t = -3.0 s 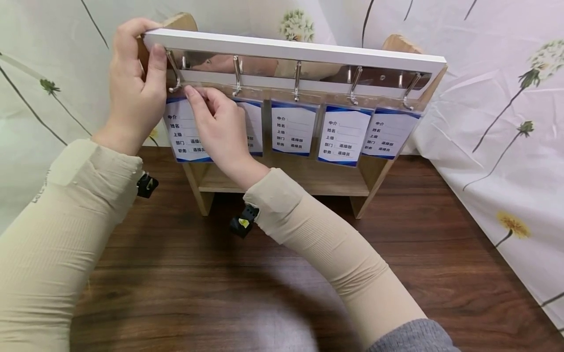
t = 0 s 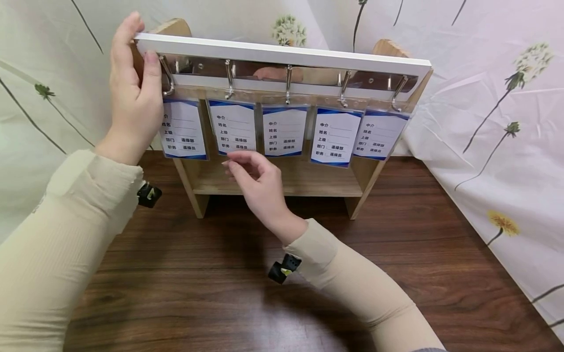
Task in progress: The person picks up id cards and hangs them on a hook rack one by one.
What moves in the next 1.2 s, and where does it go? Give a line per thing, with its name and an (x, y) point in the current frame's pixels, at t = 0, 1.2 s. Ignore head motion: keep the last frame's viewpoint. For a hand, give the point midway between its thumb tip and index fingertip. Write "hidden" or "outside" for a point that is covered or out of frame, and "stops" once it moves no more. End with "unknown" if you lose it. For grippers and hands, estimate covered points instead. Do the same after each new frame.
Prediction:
left hand: (135, 35) (225, 187)
right hand: (218, 160) (365, 174)

